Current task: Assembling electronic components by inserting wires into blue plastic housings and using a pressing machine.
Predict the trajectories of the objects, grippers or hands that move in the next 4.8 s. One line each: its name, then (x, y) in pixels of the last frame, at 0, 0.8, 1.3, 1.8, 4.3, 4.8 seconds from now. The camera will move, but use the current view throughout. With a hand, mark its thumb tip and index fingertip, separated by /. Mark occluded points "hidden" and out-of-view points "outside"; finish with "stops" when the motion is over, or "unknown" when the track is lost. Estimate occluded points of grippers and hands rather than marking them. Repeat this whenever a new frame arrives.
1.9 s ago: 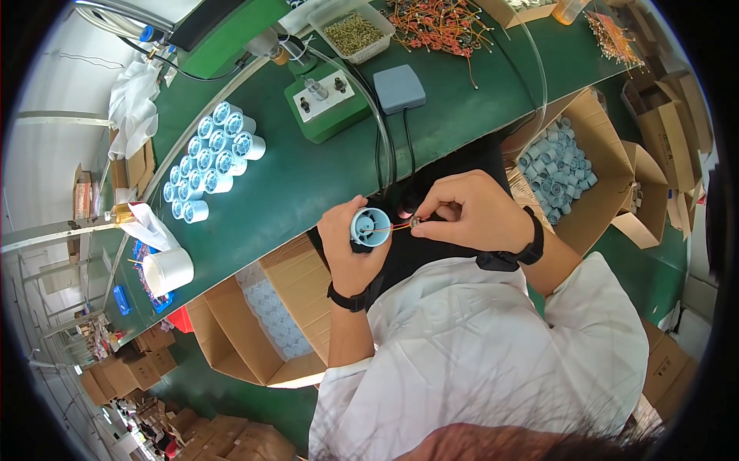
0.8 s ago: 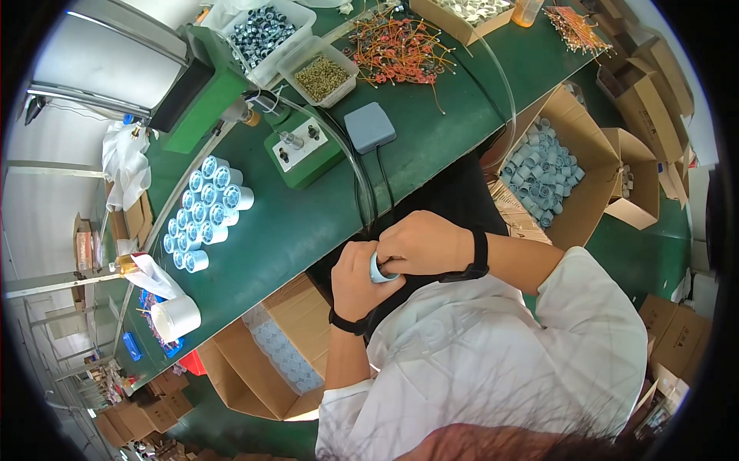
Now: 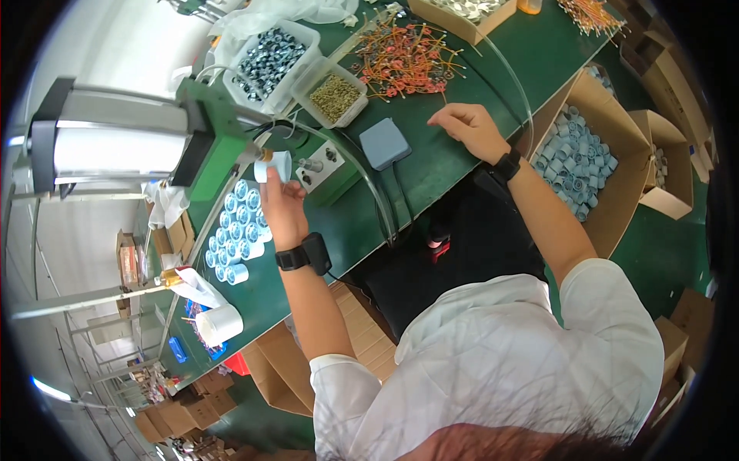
light blue plastic housing: (274, 167) (288, 158) (296, 158) stops
left hand: (269, 171)/(277, 166) (303, 160)/(276, 155) (305, 225)/(300, 215) (300, 239)/(300, 234) (304, 229)/(303, 224) (306, 232)/(304, 227)
right hand: (439, 116)/(432, 125) (436, 125)/(431, 129) (415, 125)/(409, 128) (370, 144)/(360, 130) (303, 145)/(318, 129) (324, 134)/(330, 126)

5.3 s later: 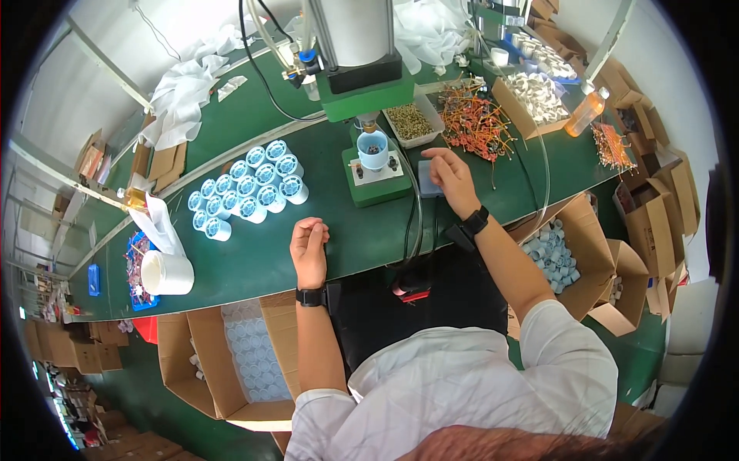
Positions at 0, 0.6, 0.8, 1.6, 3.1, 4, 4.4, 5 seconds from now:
light blue plastic housing: (373, 150) (373, 150) (366, 156) (226, 346) hidden hidden hidden hidden
light blue plastic housing: (217, 229) (217, 229) (217, 229) (217, 229) (210, 232) (275, 252) (283, 266) (382, 273)
small component with orange wires: hidden hidden hidden hidden hidden (503, 137) (519, 150) (432, 244)
left hand: (317, 225)/(319, 221) (375, 178)/(348, 155) (382, 165)/(353, 141) (237, 336)/(217, 343) (224, 235)/(202, 229) (291, 260)/(266, 241) (302, 265)/(276, 245) (403, 287)/(399, 239)
right hand: (435, 159)/(424, 154) (422, 143)/(409, 124) (418, 146)/(406, 121) (500, 155)/(490, 144) (471, 171)/(466, 160) (507, 149)/(507, 134) (528, 159)/(531, 149) (444, 253)/(451, 230)

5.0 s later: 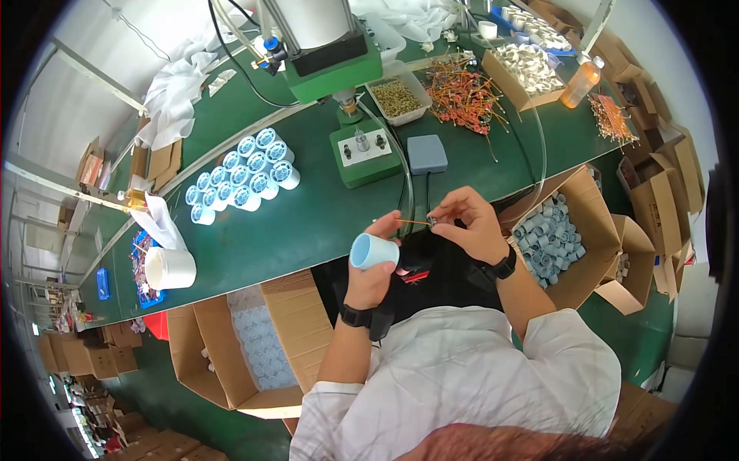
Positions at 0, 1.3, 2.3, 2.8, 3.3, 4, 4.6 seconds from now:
light blue plastic housing: (374, 252) (379, 265) (408, 269) (403, 247) (333, 127) (339, 123) (355, 129)
small component with orange wires: (424, 221) (412, 263) hidden hidden hidden hidden hidden
left hand: (394, 266)/(390, 217) (397, 270)/(378, 248) (413, 270)/(403, 248) (405, 261)/(396, 230) (321, 123)/(327, 128) (327, 123)/(327, 124) (359, 149)/(330, 131)
right hand: (437, 231)/(443, 207) (426, 268)/(426, 252) (410, 271)/(410, 249) (445, 226)/(446, 198) (468, 160)/(469, 150) (466, 162)/(467, 154) (464, 162)/(466, 156)

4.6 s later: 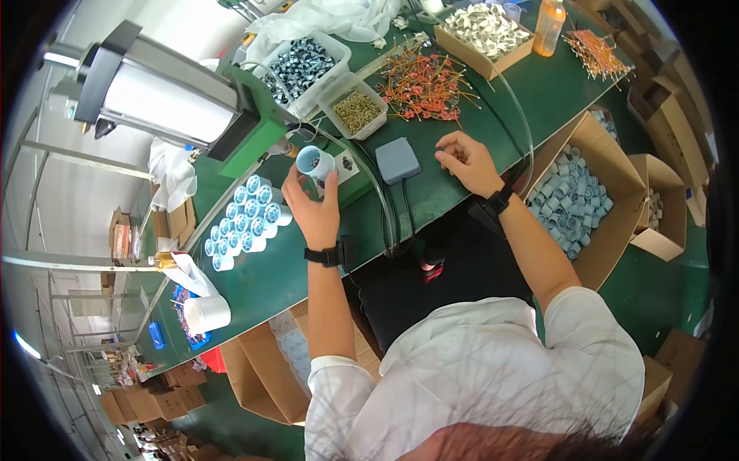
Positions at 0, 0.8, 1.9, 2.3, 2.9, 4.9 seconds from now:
left hand: (329, 177)/(298, 168) (308, 244)/(309, 242) (310, 234)/(312, 235) (310, 234)/(312, 236) (314, 231)/(315, 232) (306, 237)/(309, 238)
right hand: (439, 156)/(440, 149) (391, 142)/(385, 130) (371, 114)/(375, 102) (373, 117)/(371, 113) (373, 110)/(382, 101) (320, 153)/(339, 136)

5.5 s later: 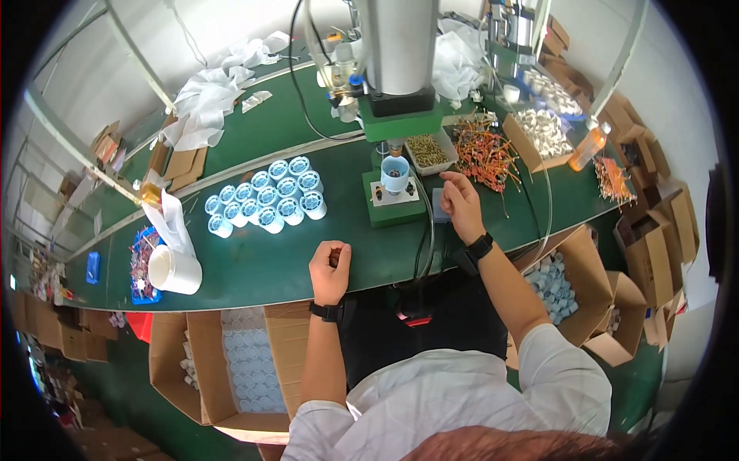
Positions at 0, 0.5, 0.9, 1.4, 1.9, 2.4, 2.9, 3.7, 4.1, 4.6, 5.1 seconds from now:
light blue plastic housing: (395, 174) (395, 174) (389, 171) (203, 334) outside hidden hidden hidden hidden hidden hidden
light blue plastic housing: (219, 226) (219, 226) (219, 226) (219, 226) (219, 226) (219, 226) (219, 226) (215, 210) (211, 213) (206, 218) (257, 251)
pair of light blue plastic housings: (224, 210) (224, 210) (224, 210) (224, 210) (224, 210) (224, 210) (224, 210) (230, 206) (228, 204) (221, 210) (287, 252)
small component with orange wires: hidden hidden hidden (501, 185) (510, 178) (514, 188) (512, 212) stops
left hand: (345, 248)/(344, 250) (353, 246)/(347, 242) (402, 189)/(373, 165) (200, 335)/(202, 319) outside (225, 442)/(226, 448) (242, 243)/(215, 207) (245, 227)/(226, 194) (245, 220)/(224, 199) (236, 220)/(213, 205) (292, 271)/(269, 243)
right hand: (447, 183)/(441, 178) (444, 184)/(439, 177) (451, 165)/(427, 148) (508, 192)/(509, 177) (513, 180)/(510, 166) (522, 192)/(518, 182) (517, 215)/(515, 204) stops

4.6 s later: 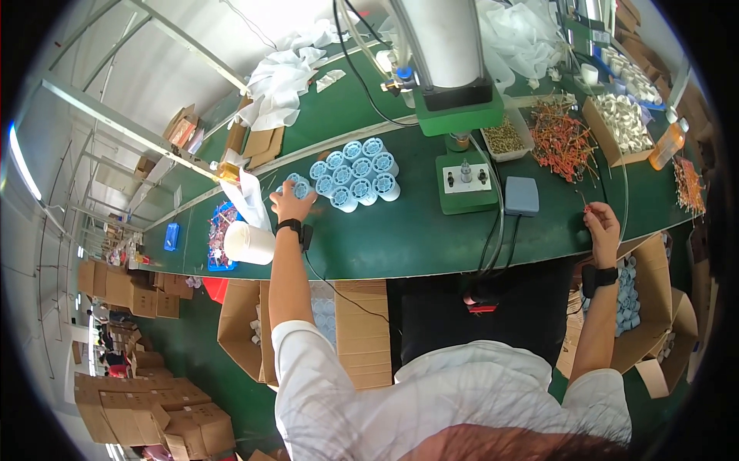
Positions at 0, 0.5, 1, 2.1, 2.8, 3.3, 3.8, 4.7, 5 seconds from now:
light blue plastic housing: (284, 194) (328, 230) (371, 230) (395, 278) (467, 290) (471, 298) (479, 300) (458, 284) (458, 286)
pair of light blue plastic housings: (298, 187) (355, 233) (392, 218) stops
small component with orange wires: (587, 206) (589, 206) (586, 208) (557, 228) (511, 282) (505, 262) (503, 264) (503, 296) (497, 301)
left hand: (313, 196)/(291, 181) (362, 249)/(340, 222) (389, 247)/(369, 219) (416, 293)/(400, 255) (473, 302)/(487, 260) (484, 310)/(487, 262) (493, 314)/(497, 266) (469, 290)/(460, 260) (472, 296)/(459, 264)
right hand: (589, 214)/(590, 205) (591, 215)/(592, 205) (589, 217)/(590, 206) (561, 244)/(563, 228) (516, 291)/(515, 277) (515, 272)/(517, 258) (512, 276)/(516, 264) (511, 305)/(517, 292) (506, 310)/(511, 300)

